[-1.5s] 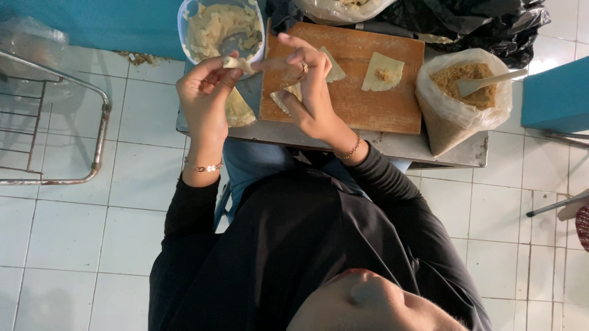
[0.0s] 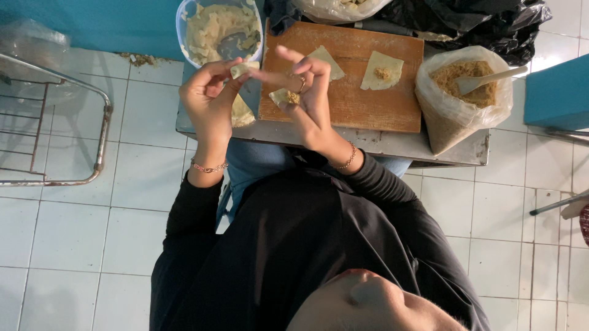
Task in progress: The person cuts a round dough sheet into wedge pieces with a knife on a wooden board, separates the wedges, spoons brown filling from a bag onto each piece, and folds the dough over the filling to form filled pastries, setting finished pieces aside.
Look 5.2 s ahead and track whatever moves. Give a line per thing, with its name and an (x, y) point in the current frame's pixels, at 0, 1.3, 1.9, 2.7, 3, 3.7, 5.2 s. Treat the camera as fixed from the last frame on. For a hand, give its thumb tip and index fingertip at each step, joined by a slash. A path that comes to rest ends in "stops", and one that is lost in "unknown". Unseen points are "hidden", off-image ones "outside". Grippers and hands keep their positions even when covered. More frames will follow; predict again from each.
dough wedge with brown filling: (286, 97) (286, 97) (295, 99) (303, 104) (304, 102) (299, 99) (299, 96)
left hand: (246, 77)/(238, 62) (276, 89)/(270, 81) (277, 97)/(274, 95) (290, 104)/(286, 104) (294, 104)/(296, 91) (297, 114)/(296, 106) (295, 112)/(290, 105)

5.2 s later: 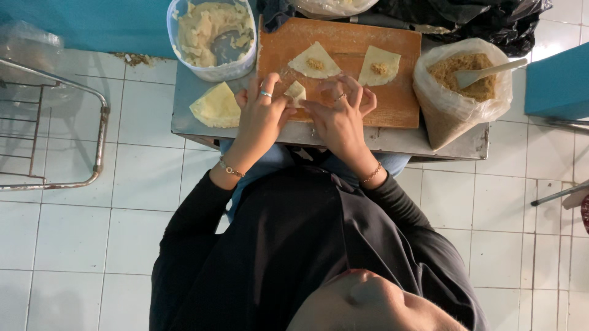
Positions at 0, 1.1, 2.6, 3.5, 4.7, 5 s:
dough wedge with brown filling: (295, 95) (294, 91) (293, 88) (290, 79) hidden hidden
left hand: (292, 110)/(287, 103) (292, 104)/(291, 97) (283, 105)/(288, 87) (283, 95)/(286, 71) (293, 63)/(290, 63) (297, 62)/(298, 61)
right hand: (310, 112)/(303, 105) (299, 100)/(298, 98) (302, 91)/(298, 87) (300, 84)/(296, 74) (330, 74)/(336, 65) (328, 68)/(335, 57)

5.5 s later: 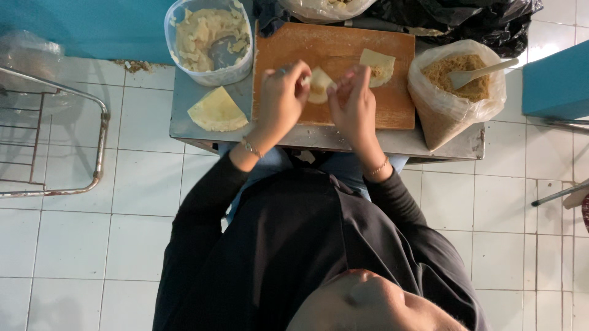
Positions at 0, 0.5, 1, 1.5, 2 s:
left hand: (306, 84)/(307, 77) (317, 105)/(321, 90) (317, 110)/(315, 102) (318, 105)/(314, 100) (315, 98)/(309, 92)
right hand: (331, 87)/(349, 70) (331, 103)/(349, 87) (330, 110)/(335, 92) (325, 105)/(333, 86) (326, 100)/(328, 94)

